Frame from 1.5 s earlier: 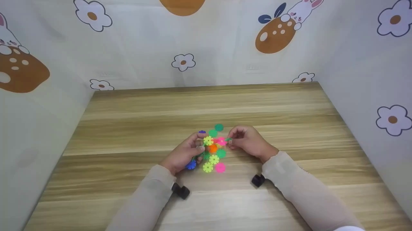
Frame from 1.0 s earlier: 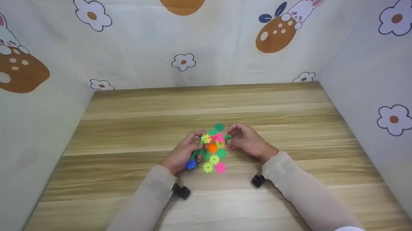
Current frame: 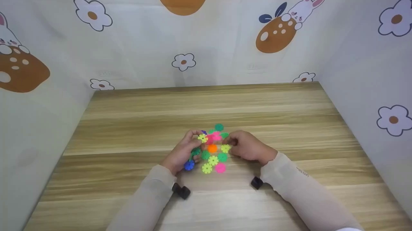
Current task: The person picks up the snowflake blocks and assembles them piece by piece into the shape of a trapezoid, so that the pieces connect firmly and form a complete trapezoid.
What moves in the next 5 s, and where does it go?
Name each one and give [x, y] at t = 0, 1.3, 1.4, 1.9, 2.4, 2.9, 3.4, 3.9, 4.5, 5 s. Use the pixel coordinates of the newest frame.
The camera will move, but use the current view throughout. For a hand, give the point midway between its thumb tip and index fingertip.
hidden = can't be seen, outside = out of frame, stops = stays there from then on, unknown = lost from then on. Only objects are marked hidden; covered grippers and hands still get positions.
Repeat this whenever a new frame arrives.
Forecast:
yellow snowflake block: [225, 148] [232, 136] [233, 135] [233, 134] [232, 137] [231, 139] [232, 138] [231, 136] stops
right hand: [225, 150] [229, 135] [229, 134] [229, 133] [228, 135] [228, 138] [228, 137] [227, 135] [220, 138] [221, 138]

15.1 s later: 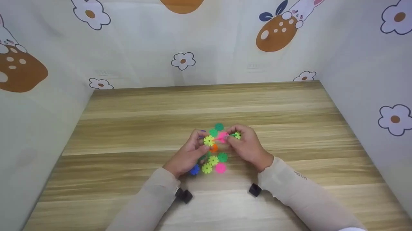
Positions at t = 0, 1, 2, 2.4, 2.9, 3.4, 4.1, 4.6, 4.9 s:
multicolored chain of snowflake blocks: [209, 141] [208, 140] [199, 149] [193, 154] stops
yellow snowflake block: [237, 135] [234, 139] [229, 158] [216, 176] [208, 181] [206, 183] [205, 183] stops
dark green snowflake block: [219, 127] [219, 127] [219, 127] [219, 127] [219, 127] [226, 135] [226, 143] stops
left hand: [208, 142] [203, 139] [191, 129] [194, 131] [194, 130] [195, 133] [197, 133] [197, 134] [199, 135]
right hand: [223, 138] [217, 143] [214, 155] [222, 139] [221, 134] [223, 138] [227, 145] [225, 146] [223, 146]

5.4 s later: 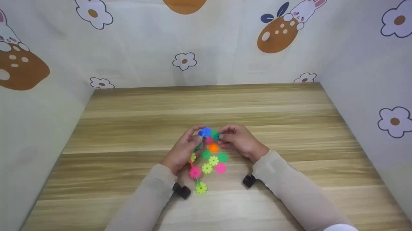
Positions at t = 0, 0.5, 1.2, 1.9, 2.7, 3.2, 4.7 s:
light green snowflake block: [214, 133] [214, 133] [214, 133] [214, 133] [224, 144] [222, 134] [221, 135]
right hand: [216, 137] [215, 136] [214, 139] [217, 137] [221, 147] [220, 135] [218, 135]

